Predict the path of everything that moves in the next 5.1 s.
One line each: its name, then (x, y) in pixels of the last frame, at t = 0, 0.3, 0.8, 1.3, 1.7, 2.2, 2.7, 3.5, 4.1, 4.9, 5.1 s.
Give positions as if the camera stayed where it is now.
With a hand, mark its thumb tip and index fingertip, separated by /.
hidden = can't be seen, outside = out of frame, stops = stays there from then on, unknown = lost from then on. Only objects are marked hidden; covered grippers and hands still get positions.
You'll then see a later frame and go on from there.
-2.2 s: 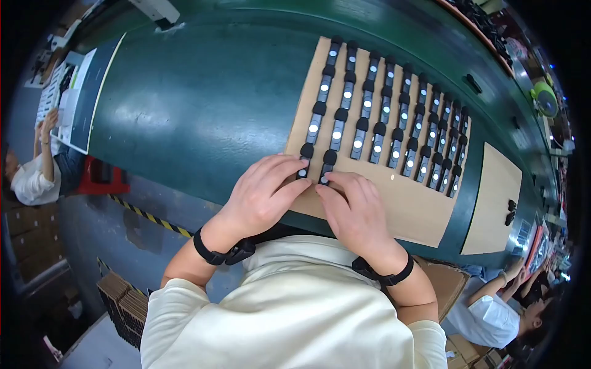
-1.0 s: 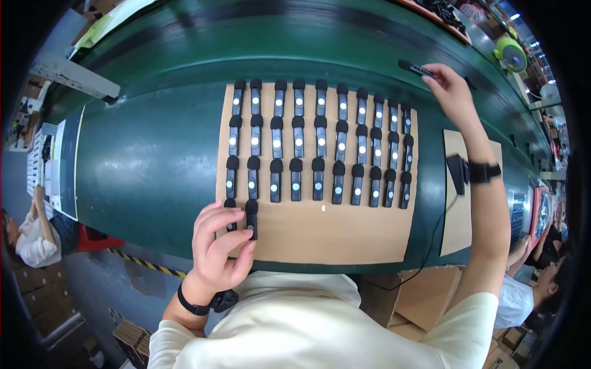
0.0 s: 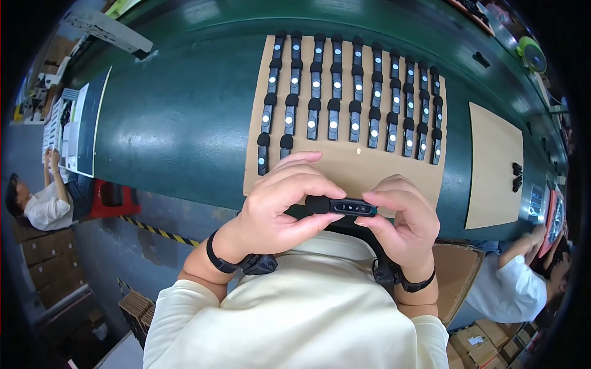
black clip-on microphone: (342, 207) (340, 206) (339, 195) (311, 167) (310, 158) (312, 165) stops
black clip-on microphone: (481, 59) (481, 59) (481, 59) (481, 59) (481, 59) (481, 59) (454, 33) (450, 150) (395, 187) (363, 186) (362, 185)
left hand: (334, 216)/(338, 193) (341, 219)/(346, 195) (328, 204)/(337, 184) (264, 155)/(254, 127) (266, 152)/(257, 121) (268, 136)/(259, 108) (249, 128)/(235, 101) (392, 165)/(399, 123) (369, 190)/(378, 158) (354, 199)/(361, 170) (358, 199)/(367, 173)
right hand: (354, 219)/(365, 195) (355, 216)/(365, 199) (343, 206)/(351, 189) (319, 192)/(314, 183) (320, 188)/(313, 173) (472, 94)/(475, 74) (453, 45)/(456, 33) (434, 170)/(440, 143) (394, 201)/(409, 166) (374, 198)/(389, 180) (375, 197)/(387, 182)

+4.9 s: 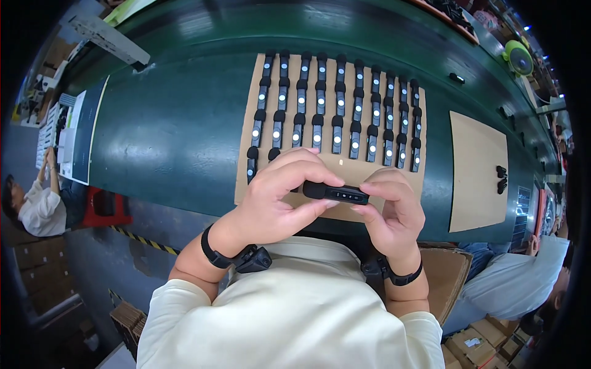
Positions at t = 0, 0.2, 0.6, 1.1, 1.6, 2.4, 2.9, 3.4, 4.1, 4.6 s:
black clip-on microphone: (252, 164) (252, 164) (252, 164) (235, 164) (234, 173) (230, 168) (246, 180) (251, 179) (253, 168) (252, 166)
black clip-on microphone: (336, 193) (336, 193) (330, 195) (313, 183) (314, 176) stops
left hand: (331, 205)/(337, 180) (336, 206)/(343, 182) (306, 199)/(313, 183) (237, 166)/(234, 152) (222, 178)/(216, 167) (234, 177)/(220, 157) (242, 187)/(245, 160) (245, 201)/(249, 182) (245, 192)/(246, 168) (287, 133)/(298, 100)
right hand: (351, 205)/(363, 188) (353, 204)/(362, 189) (333, 206)/(338, 192) (318, 205)/(312, 197) (319, 199)/(313, 190) (334, 199)/(330, 192) (333, 197)/(331, 191) (334, 195)/(329, 188) (333, 196)/(327, 188) (439, 170)/(440, 158)

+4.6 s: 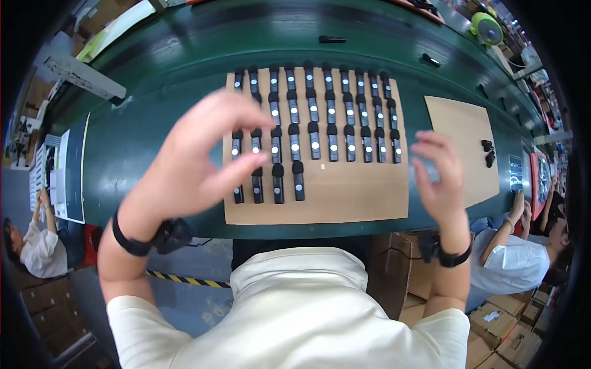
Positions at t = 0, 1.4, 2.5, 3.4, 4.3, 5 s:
black clip-on microphone: (331, 40) (333, 57) (281, 208) (292, 202) (315, 210) (314, 182)
black clip-on microphone: (430, 60) (416, 74) (335, 201) (339, 196) (339, 203) (335, 184)
left hand: (256, 153)/(261, 120) (318, 49)/(320, 50) (279, 216)/(277, 196) (286, 207)/(294, 193) (308, 217)/(315, 200) (312, 215)/(315, 205)
right hand: (418, 159)/(418, 148) (409, 77)/(409, 66) (327, 210)/(333, 193) (344, 203)/(347, 188) (344, 209)/(345, 193) (342, 212)/(337, 201)

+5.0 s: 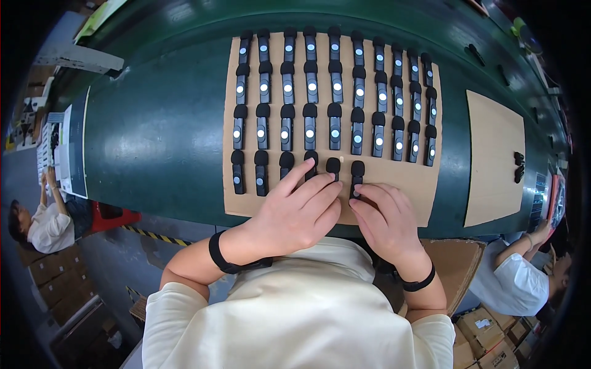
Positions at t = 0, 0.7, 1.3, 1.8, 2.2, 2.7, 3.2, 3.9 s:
black clip-on microphone: (476, 55) (476, 55) (457, 35) (394, 220) (361, 223) (355, 211) (357, 211) (363, 212)
left hand: (325, 214)/(330, 203) (330, 195)/(340, 186) (322, 185)/(333, 177) (355, 224)/(363, 198) (338, 227)/(343, 200) (338, 216)/(347, 192) (339, 215)/(349, 196) (344, 210)/(349, 196)
right hand: (359, 211)/(356, 202) (469, 99)/(472, 85) (460, 51)/(458, 40) (388, 228)/(396, 203) (362, 229)/(369, 204) (357, 216)/(368, 194) (360, 214)/(371, 195) (363, 218)/(375, 206)

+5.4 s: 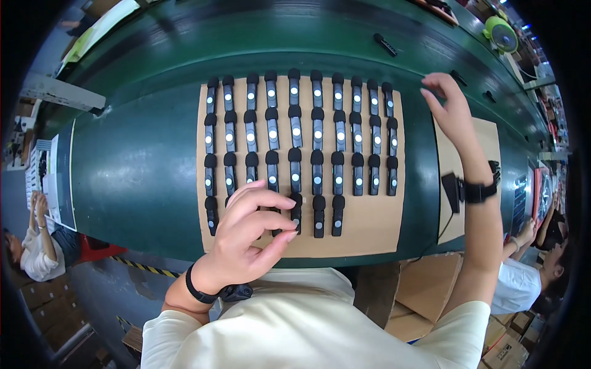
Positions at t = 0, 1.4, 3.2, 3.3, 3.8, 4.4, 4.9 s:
black clip-on microphone: (385, 44) (318, 254) (360, 228) (361, 222) (355, 215) (347, 214) (347, 214)
black clip-on microphone: (458, 78) (458, 78) (458, 78) (458, 78) (458, 78) (458, 78) (387, 37)
left hand: (287, 234)/(287, 226) (300, 261)/(305, 243) (304, 248)/(305, 232) (304, 246)/(304, 231) (305, 241)/(306, 227) (306, 229)/(307, 220) (310, 223)/(312, 209)
right hand: (426, 92)/(426, 80) (325, 264)/(328, 243) (362, 240)/(371, 229) (366, 239)/(370, 231) (358, 238)/(359, 232) (414, 77)/(415, 68) (389, 59)/(393, 56)

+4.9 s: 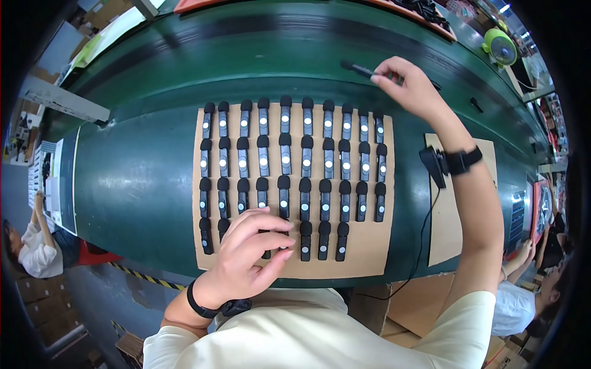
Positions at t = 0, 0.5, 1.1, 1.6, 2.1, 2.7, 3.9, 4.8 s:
black clip-on microphone: (362, 70) (304, 252) (285, 251) (271, 265) (264, 275) (268, 268) (295, 267) (376, 249)
black clip-on microphone: (436, 86) (436, 86) (413, 74) (363, 273) (317, 281) (318, 274) (305, 276) (391, 256)
left hand: (290, 250)/(290, 239) (303, 262)/(304, 242) (287, 259)/(286, 241) (279, 274)/(277, 254) (267, 282)/(264, 264) (267, 275)/(267, 259) (288, 268)/(296, 257) (361, 275)/(373, 267)
right hand: (378, 84)/(383, 79) (371, 182)/(369, 170) (411, 81)/(412, 73) (363, 281)/(367, 258) (318, 282)/(323, 266) (316, 275)/(322, 261) (309, 271)/(309, 261) (389, 272)/(392, 267)

